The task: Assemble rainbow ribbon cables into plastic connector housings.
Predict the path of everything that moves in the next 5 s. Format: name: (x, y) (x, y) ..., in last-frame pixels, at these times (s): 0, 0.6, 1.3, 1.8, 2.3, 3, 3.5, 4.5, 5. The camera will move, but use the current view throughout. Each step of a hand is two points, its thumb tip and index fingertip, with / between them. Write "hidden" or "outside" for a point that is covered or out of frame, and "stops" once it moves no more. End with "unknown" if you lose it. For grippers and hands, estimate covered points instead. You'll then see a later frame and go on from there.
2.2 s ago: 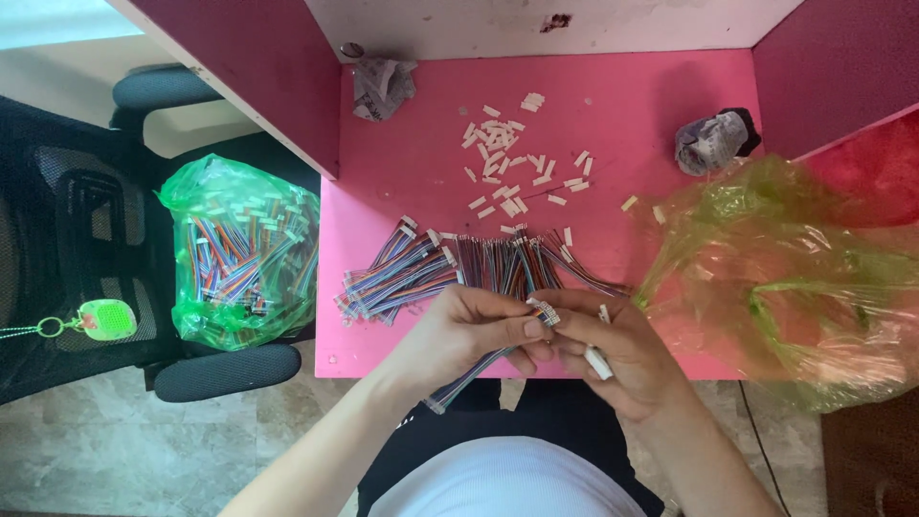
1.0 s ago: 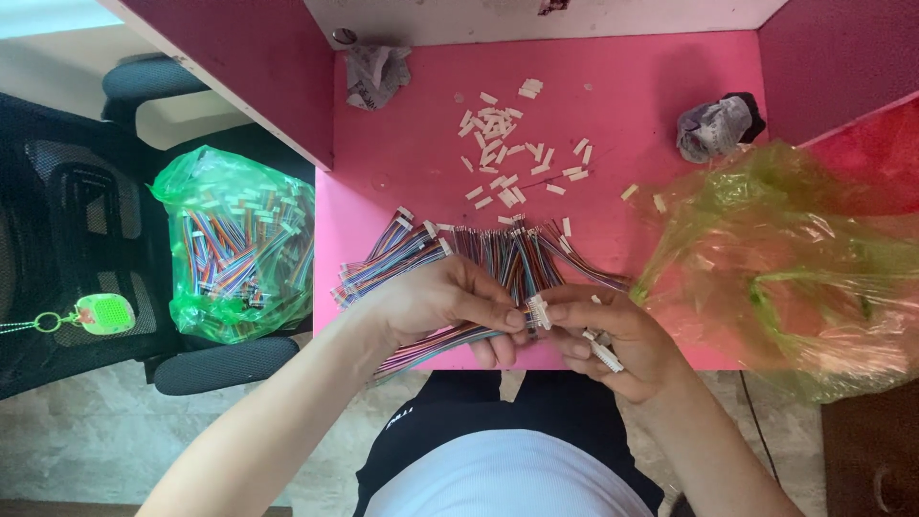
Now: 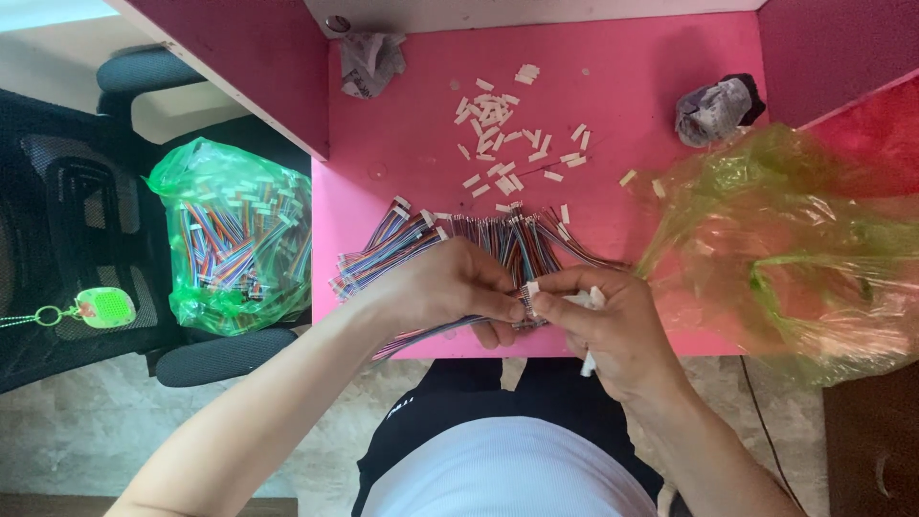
rainbow ribbon cable: (448, 326) (496, 320) (507, 284) (518, 288) (365, 253) (373, 232) stops
rainbow ribbon cable: hidden hidden hidden hidden hidden (528, 274) (519, 246) (493, 353) (488, 351)
handful of white connector housings: (590, 302) (579, 307) (580, 324) (584, 328) (625, 291) (576, 345) (574, 321) (605, 319) (601, 327)
white connector housing: (533, 294) (525, 304) (527, 288) (531, 288) (486, 259) (423, 218) stops
left hand: (521, 312)/(515, 322) (509, 313)/(500, 330) (508, 300)/(498, 309) (511, 312)/(508, 293) (441, 251)/(438, 235) (515, 291)/(514, 297) (525, 293)/(540, 295) (540, 302)/(548, 308) (540, 304)/(546, 309)
right hand: (540, 301)/(537, 291) (528, 313)/(523, 299) (537, 289)/(529, 282) (543, 291)/(537, 287) (633, 245)/(613, 263) (540, 312)/(548, 327) (534, 326)/(528, 330) (554, 275)/(545, 289) (553, 272)/(546, 295)

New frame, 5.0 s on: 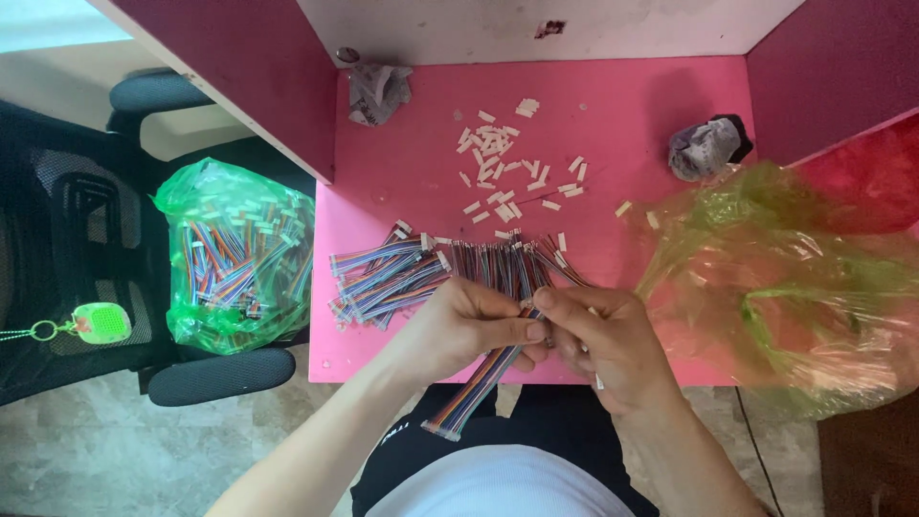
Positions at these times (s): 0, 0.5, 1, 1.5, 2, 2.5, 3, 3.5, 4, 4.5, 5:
rainbow ribbon cable: (485, 373) (482, 371) (473, 364) (476, 366) (453, 357) (450, 356) (448, 352) (448, 350) (491, 338) (489, 338) (506, 315)
handful of white connector housings: (595, 352) (589, 354) (584, 337) (577, 366) (604, 368) (605, 369) (604, 366) (582, 325) (582, 322) (575, 324) (572, 324)
white connector housing: hidden hidden (524, 316) (535, 318) (535, 333) (537, 335) (534, 329) (529, 322) (533, 318) (525, 319) (525, 317)
left hand: (537, 329)/(543, 334) (536, 329)/(542, 337) (514, 325)/(525, 332) (522, 334)/(533, 343) (518, 348)/(516, 360) (517, 347)/(515, 361) (518, 341)/(513, 355) (516, 342)/(509, 354) (514, 328)/(509, 344) (513, 335)/(506, 351) (515, 333)/(502, 347)
right hand: (549, 298)/(542, 320) (551, 298)/(541, 324) (585, 304)/(549, 298) (542, 318)/(531, 310) (557, 336)/(542, 327) (561, 336)/(541, 324) (550, 330)/(535, 320) (531, 335)/(527, 328) (545, 324)/(538, 312) (534, 332)/(529, 321) (531, 326)/(526, 317)

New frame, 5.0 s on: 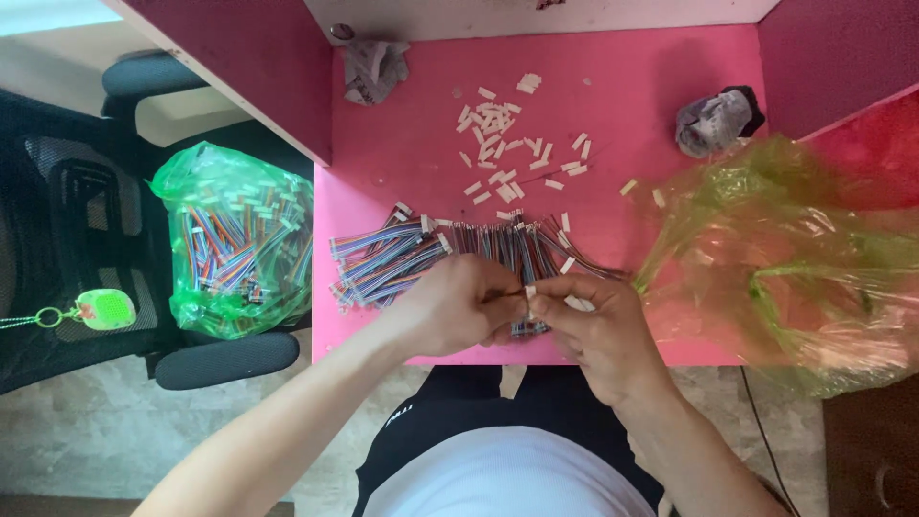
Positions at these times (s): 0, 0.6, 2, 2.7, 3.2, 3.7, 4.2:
rainbow ribbon cable: (510, 294) (507, 297) (372, 261) stops
rainbow ribbon cable: hidden hidden (531, 254) (512, 255) (522, 349) (516, 350) (505, 352)
handful of white connector housings: (579, 303) (573, 306) hidden hidden (615, 330) (615, 318) hidden
white connector housing: (530, 296) (524, 297) (412, 295) stops
left hand: (520, 313)/(506, 327) (514, 310)/(501, 325) (535, 313)/(550, 311) (506, 241)/(526, 244) (554, 311)/(565, 315) (550, 310)/(558, 319) (548, 298)/(563, 308)
right hand: (536, 305)/(532, 296) (536, 298)/(527, 292) (545, 331)/(539, 339) (542, 331)/(554, 358) (593, 259)/(595, 306) (596, 262)/(598, 312) (573, 265)/(558, 291)

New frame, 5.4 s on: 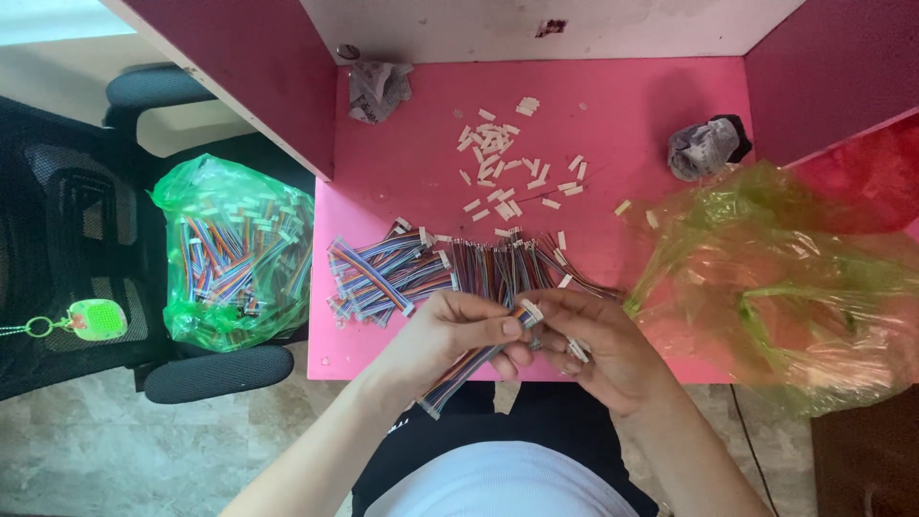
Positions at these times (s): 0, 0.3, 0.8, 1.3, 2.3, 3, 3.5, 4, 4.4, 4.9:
rainbow ribbon cable: (475, 359) (467, 357) (455, 355) (451, 353) (448, 351) (505, 315) (430, 285) (380, 258) stops
rainbow ribbon cable: hidden hidden hidden hidden hidden hidden hidden (529, 294) (536, 292) (530, 267)
handful of white connector housings: (577, 349) (580, 325) (596, 356) (595, 356) (588, 325) (589, 317) (580, 338) (573, 354) (568, 365) hidden
white connector housing: (531, 309) (534, 315) (538, 332) (538, 330) (530, 321) (536, 312) (487, 279) (420, 228) stops
left hand: (513, 323)/(527, 334) (512, 326)/(524, 338) (511, 343)/(514, 358) (511, 340)/(512, 352) (512, 340)/(509, 352) (524, 328)/(519, 343) (480, 284)/(484, 283) (521, 352)/(498, 350) (532, 346)/(529, 347) (539, 320)/(553, 325)
right hand: (551, 305)/(524, 296) (545, 335)/(531, 320) (555, 328)/(537, 320) (556, 326)/(535, 319) (535, 330)/(525, 321) (541, 318)/(536, 310) (548, 297)/(543, 303) (531, 337)/(536, 349) (544, 344)/(548, 360) (543, 341)/(544, 359)

